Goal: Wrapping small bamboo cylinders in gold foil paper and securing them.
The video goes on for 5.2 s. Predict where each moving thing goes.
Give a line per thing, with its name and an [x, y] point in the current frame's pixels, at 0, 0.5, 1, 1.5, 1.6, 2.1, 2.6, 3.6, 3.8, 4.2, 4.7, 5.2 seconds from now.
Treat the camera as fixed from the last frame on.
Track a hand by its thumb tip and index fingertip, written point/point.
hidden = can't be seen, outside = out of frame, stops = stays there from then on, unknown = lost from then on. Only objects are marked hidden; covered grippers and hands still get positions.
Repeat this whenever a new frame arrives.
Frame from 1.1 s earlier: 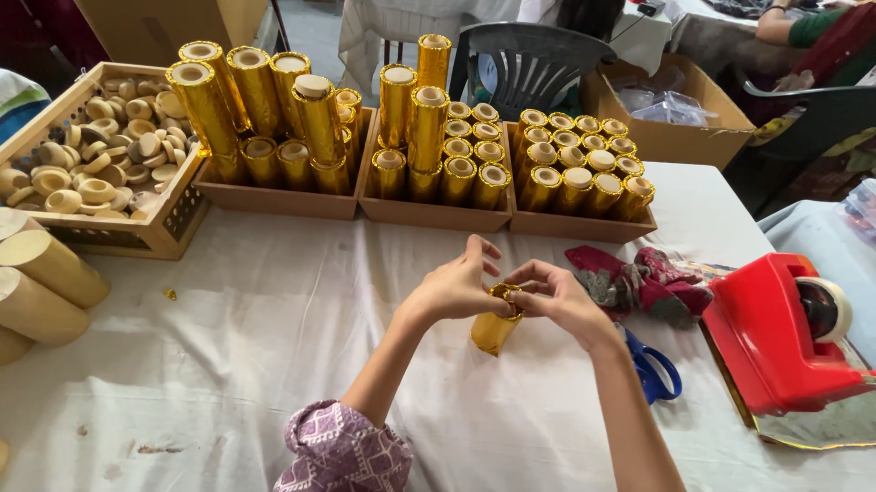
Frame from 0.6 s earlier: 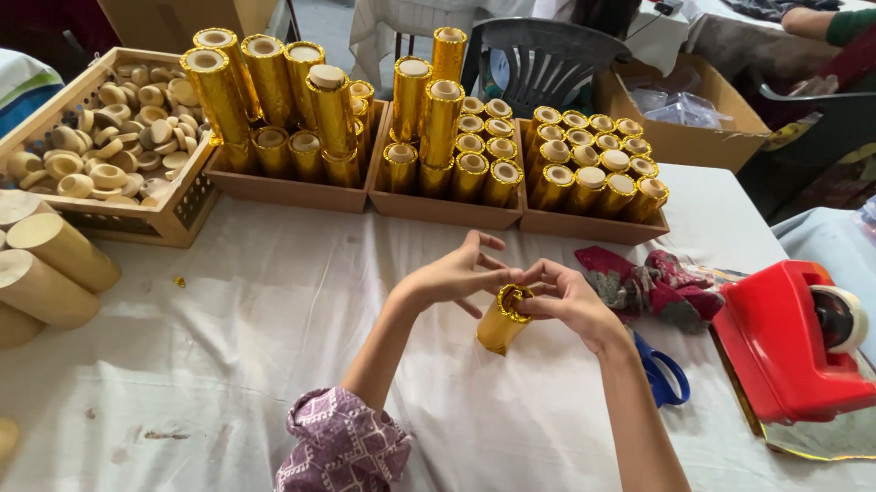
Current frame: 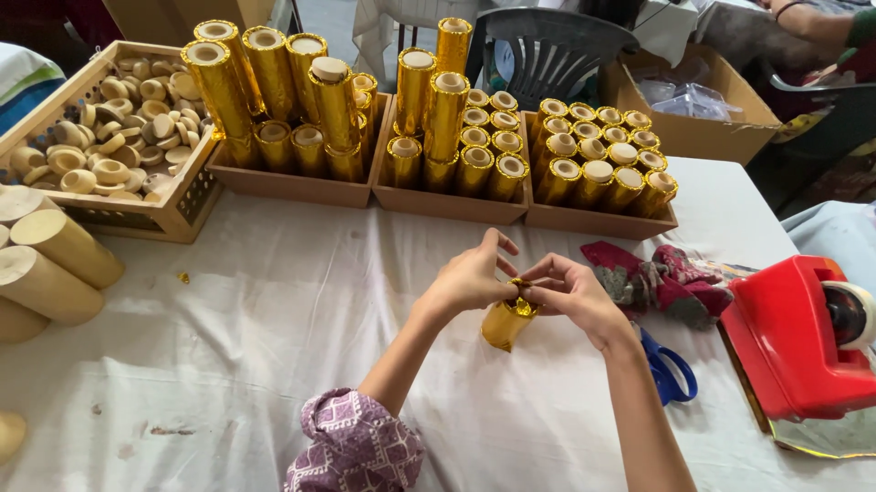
gold foil-wrapped bamboo cylinder: [506, 320] [504, 321] [499, 304] [488, 299] [486, 296] [490, 307] [483, 304] stops
small round wooden lid: hidden hidden hidden hidden hidden hidden [110, 108] [492, 276] stops
left hand: [516, 292]/[508, 250] [517, 304]/[506, 251] [487, 190]/[470, 156] [158, 109]/[149, 108] [152, 127]/[144, 127] [134, 173]/[134, 171] [140, 99]/[130, 104] [499, 294]/[494, 256] [494, 283]/[497, 259] [490, 266]/[494, 258] stops
right hand: [525, 291]/[524, 283] [526, 291]/[523, 283] [521, 285]/[518, 270] [508, 280]/[506, 267] [505, 281]/[504, 268] [509, 293]/[512, 278] [501, 290]/[502, 275] [509, 260]/[496, 262] [503, 274]/[492, 259] [508, 263]/[494, 261] [504, 267]/[494, 258] [501, 269]/[491, 254]

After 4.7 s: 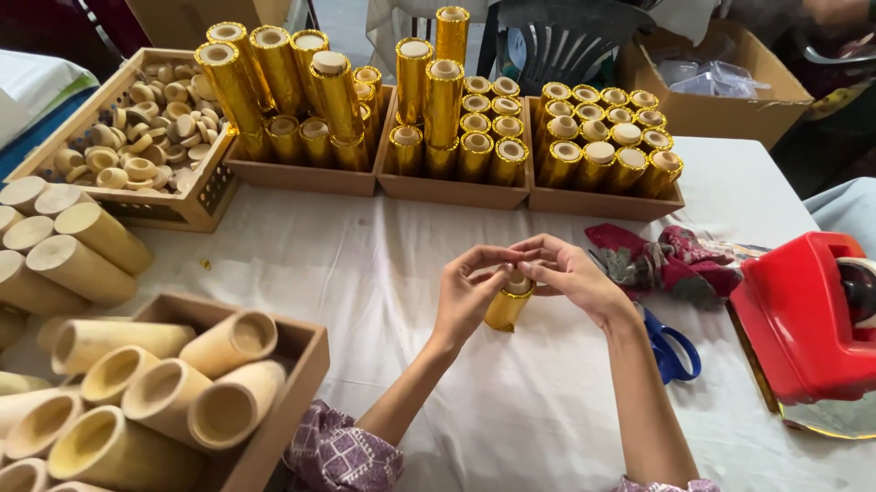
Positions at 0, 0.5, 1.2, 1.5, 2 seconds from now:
left hand: [507, 264]/[514, 257] [507, 263]/[510, 257] [505, 266]/[488, 248] [512, 265]/[492, 247] [515, 264]/[498, 246]
right hand: [522, 265]/[513, 256] [519, 267]/[510, 252] [516, 288]/[498, 255] [513, 307]/[508, 255] [523, 305]/[519, 246]

